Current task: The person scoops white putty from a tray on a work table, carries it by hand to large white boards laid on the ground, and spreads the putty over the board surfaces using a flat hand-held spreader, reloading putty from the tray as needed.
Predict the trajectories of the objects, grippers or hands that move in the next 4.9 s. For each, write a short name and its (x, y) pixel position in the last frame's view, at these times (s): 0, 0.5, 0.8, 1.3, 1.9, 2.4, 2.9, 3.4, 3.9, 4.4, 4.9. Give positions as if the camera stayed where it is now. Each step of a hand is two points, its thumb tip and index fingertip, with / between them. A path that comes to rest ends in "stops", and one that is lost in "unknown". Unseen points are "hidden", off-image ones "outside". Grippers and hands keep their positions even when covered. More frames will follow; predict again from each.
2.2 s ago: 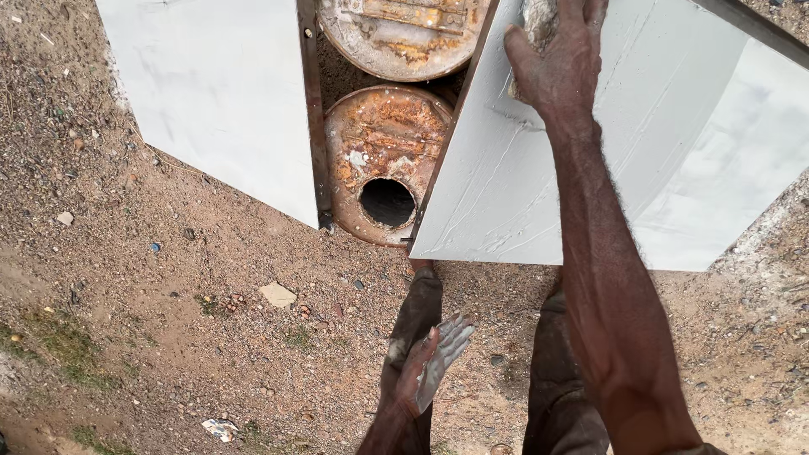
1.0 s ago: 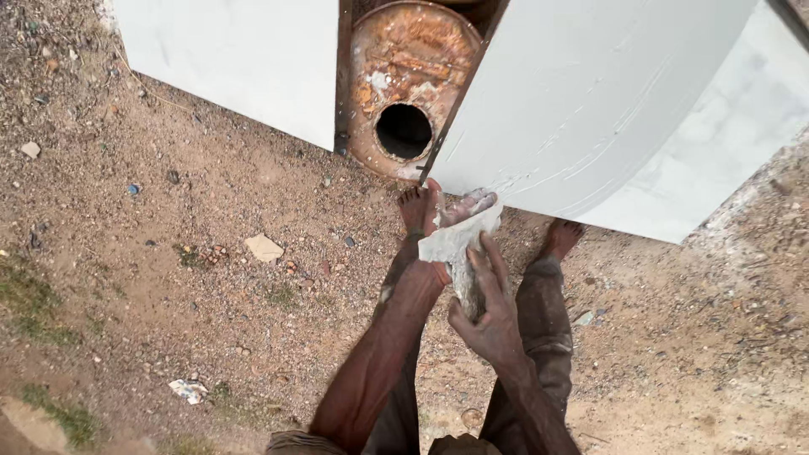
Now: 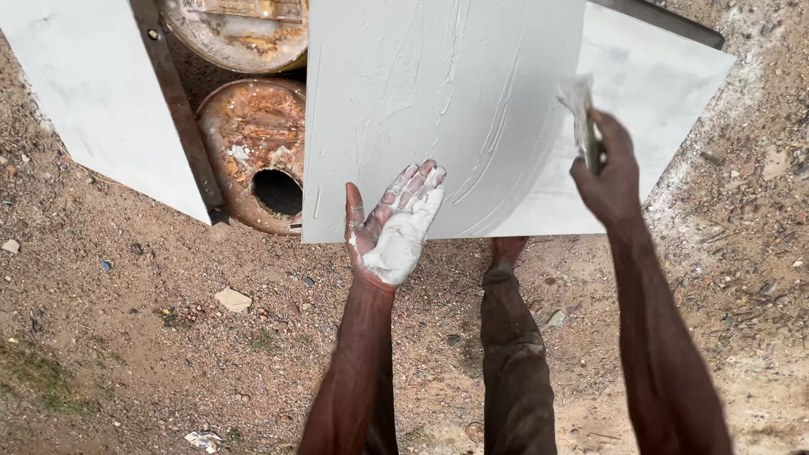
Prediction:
putty-covered flat spreader: (583, 116) (577, 32) outside (469, 230) (363, 267) (378, 130) (435, 185) (515, 165) outside (407, 11) (387, 130)
left hand: (344, 185)/(414, 167) (375, 285)/(420, 272) (347, 269)/(395, 246) (286, 200)/(352, 162) (318, 337)/(356, 313) (314, 338)/(357, 311) (303, 234)/(352, 197) (335, 255)/(382, 235) (342, 324)/(378, 313) stops
right hand: (581, 167)/(594, 118) (609, 77)/(598, 27) (439, 6)/outside (487, 268)/(467, 246) (417, 294)/(366, 265) (433, 134)/(378, 129) (466, 217)/(450, 231) (537, 182)/(525, 198) (404, 31)/outside (395, 27)/outside (395, 38)/(424, 14)

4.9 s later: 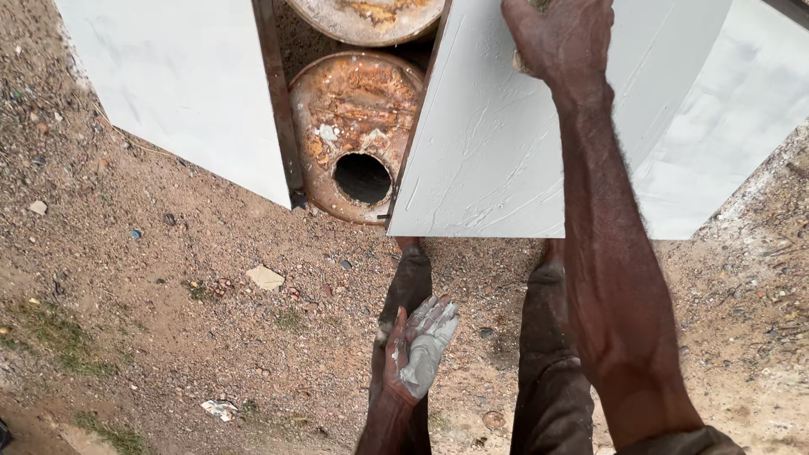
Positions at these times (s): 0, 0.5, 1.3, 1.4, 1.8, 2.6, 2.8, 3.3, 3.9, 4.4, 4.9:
putty-covered flat spreader: (480, 113) (445, 210) (557, 291) (565, 291) (646, 270) (709, 75) (703, 80) (694, 74) (616, 185) (515, 254) (537, 283)
left hand: (399, 312)/(434, 299) (371, 324)/(404, 310) (488, 215)/(551, 190) (485, 219)/(539, 183) (563, 209)/(612, 206) (506, 286)/(514, 282) (504, 305)/(516, 305) (511, 298)/(523, 298) (502, 303)/(511, 297) (433, 284)/(442, 267) (488, 219)/(535, 212)
right hand: (512, 9)/outside (441, 253)/(460, 211) (568, 357)/(588, 297) (565, 346)/(580, 288) (652, 307)/(641, 254) (692, 106)/(714, 70) (687, 90)/(692, 88) (683, 79)/(689, 71) (589, 213)/(627, 180) (487, 278)/(526, 252) (524, 336)/(546, 284)

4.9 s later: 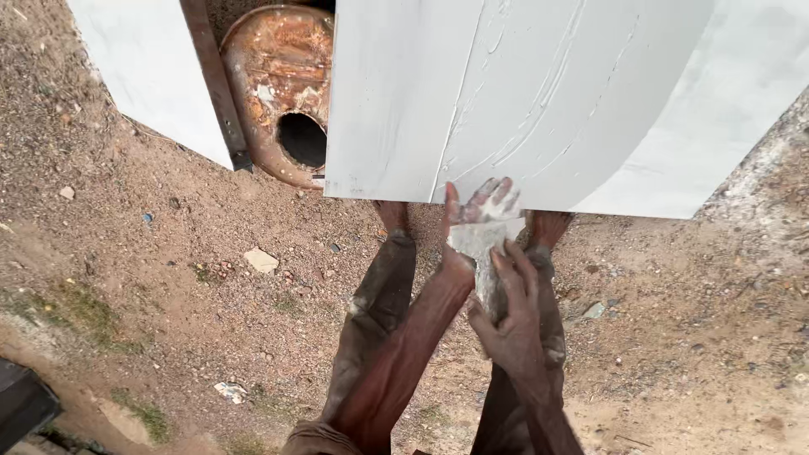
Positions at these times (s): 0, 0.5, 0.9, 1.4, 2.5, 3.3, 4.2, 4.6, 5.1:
putty-covered flat spreader: (485, 250) (540, 277) (533, 16) outside (440, 217) (546, 266) (744, 266) (556, 16) outside
left hand: (440, 186)/(498, 182) (433, 153)/(502, 202) (371, 216)/(426, 221) (371, 286)/(417, 290) (349, 306)/(392, 302) (490, 156)/(564, 137) (502, 148)/(605, 127) (406, 217)/(459, 212) (364, 236)/(413, 228)
right hand: (472, 306)/(493, 251) (557, 294)/(526, 265) (517, 70)/(553, 15) outside (429, 254)/(448, 212) (555, 331)/(572, 265) (784, 293)/(752, 280) (538, 77)/(578, 15) outside

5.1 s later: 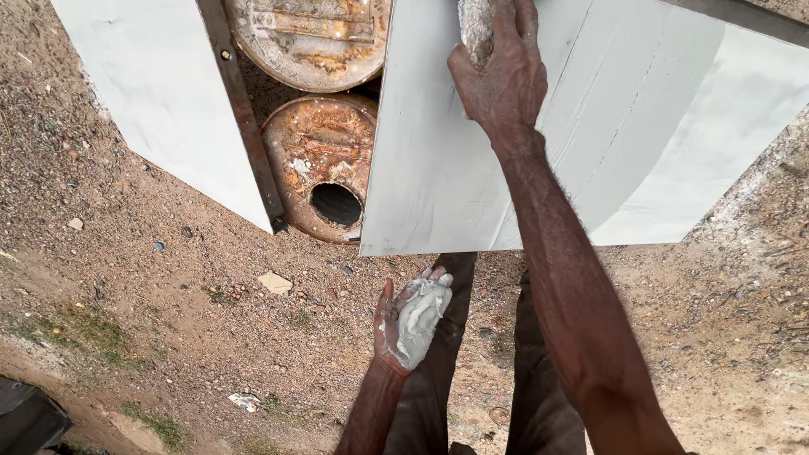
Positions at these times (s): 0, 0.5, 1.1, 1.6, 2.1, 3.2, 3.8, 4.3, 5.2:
putty-covered flat spreader: (475, 23) (466, 25) (392, 13) (720, 91) (642, 282) (787, 321) (712, 106) (644, 170) (555, 254)
left hand: (386, 280)/(429, 270) (380, 280)/(425, 269) (378, 271)/(424, 258) (394, 239)/(443, 219) (587, 216)/(625, 201) (563, 241)/(589, 225) (543, 295)/(557, 291) (556, 288)/(564, 286) (471, 290)/(472, 282)
right hand: (463, 53)/outside (455, 47)/outside (411, 64)/outside (700, 119)/(743, 65) (683, 315)/(630, 254) outside/(743, 321) (699, 112)/(710, 106) (684, 111)/(689, 104) (524, 274)/(561, 257)

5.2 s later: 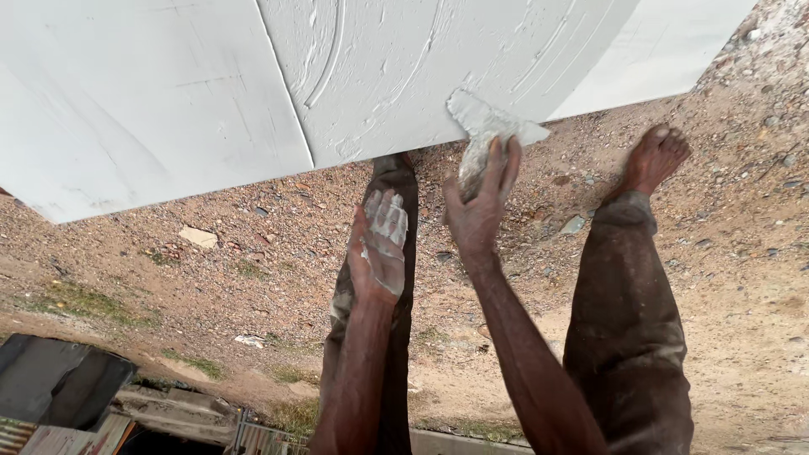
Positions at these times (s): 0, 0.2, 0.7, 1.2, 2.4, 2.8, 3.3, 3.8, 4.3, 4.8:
putty-covered flat spreader: (488, 135) (451, 163) (468, 229) outside outside outside (392, 207) (722, 268) (703, 203) (791, 355)
left hand: (358, 211)/(376, 197) (360, 204)/(383, 192) (406, 145)/(487, 124) (281, 149)/(359, 118) (330, 238)/(376, 214) (334, 238)/(380, 216) (300, 271)/(342, 242) (431, 142)/(521, 141) (458, 118)/(613, 33) (702, 197)/(716, 177)
right hand: (448, 173)/(497, 138) (425, 201)/(465, 157) (482, 295)/(480, 230) (459, 15)/outside outside outside (396, 249)/(408, 200) (699, 385)/(678, 225) (695, 264)/(723, 151) outside/(738, 362)

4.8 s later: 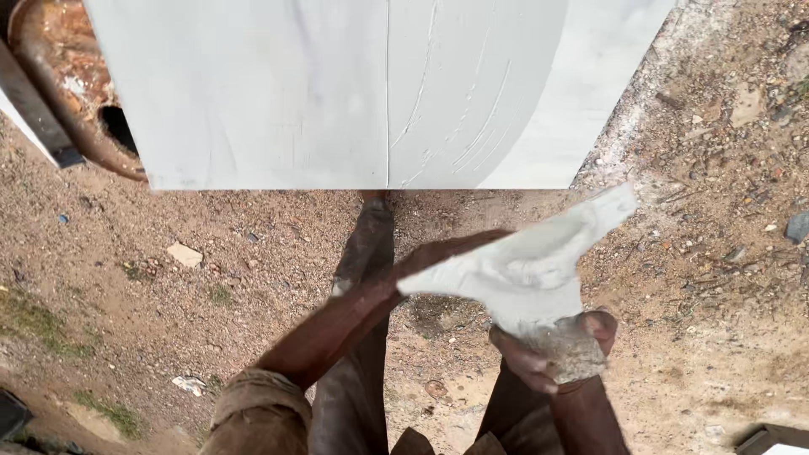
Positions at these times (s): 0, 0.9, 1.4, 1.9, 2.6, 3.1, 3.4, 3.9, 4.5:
putty-covered flat spreader: (533, 284) (562, 123) (571, 71) (482, 205) (436, 259) (499, 297) (525, 218) outside outside
left hand: (521, 225)/(547, 228) (435, 238)/(451, 238) (433, 236)/(447, 236) (402, 227)/(407, 218) (409, 210)/(444, 211) (425, 219)/(465, 252) (416, 210)/(463, 227) (406, 186)/(437, 192) (408, 185)/(441, 192)
right hand: (600, 322)/(514, 289) (583, 31)/(589, 42) (556, 111)/(584, 61) (457, 229)/(490, 208) (432, 306)/(440, 259) (526, 315)/(502, 296) (522, 231)/(526, 212) outside outside

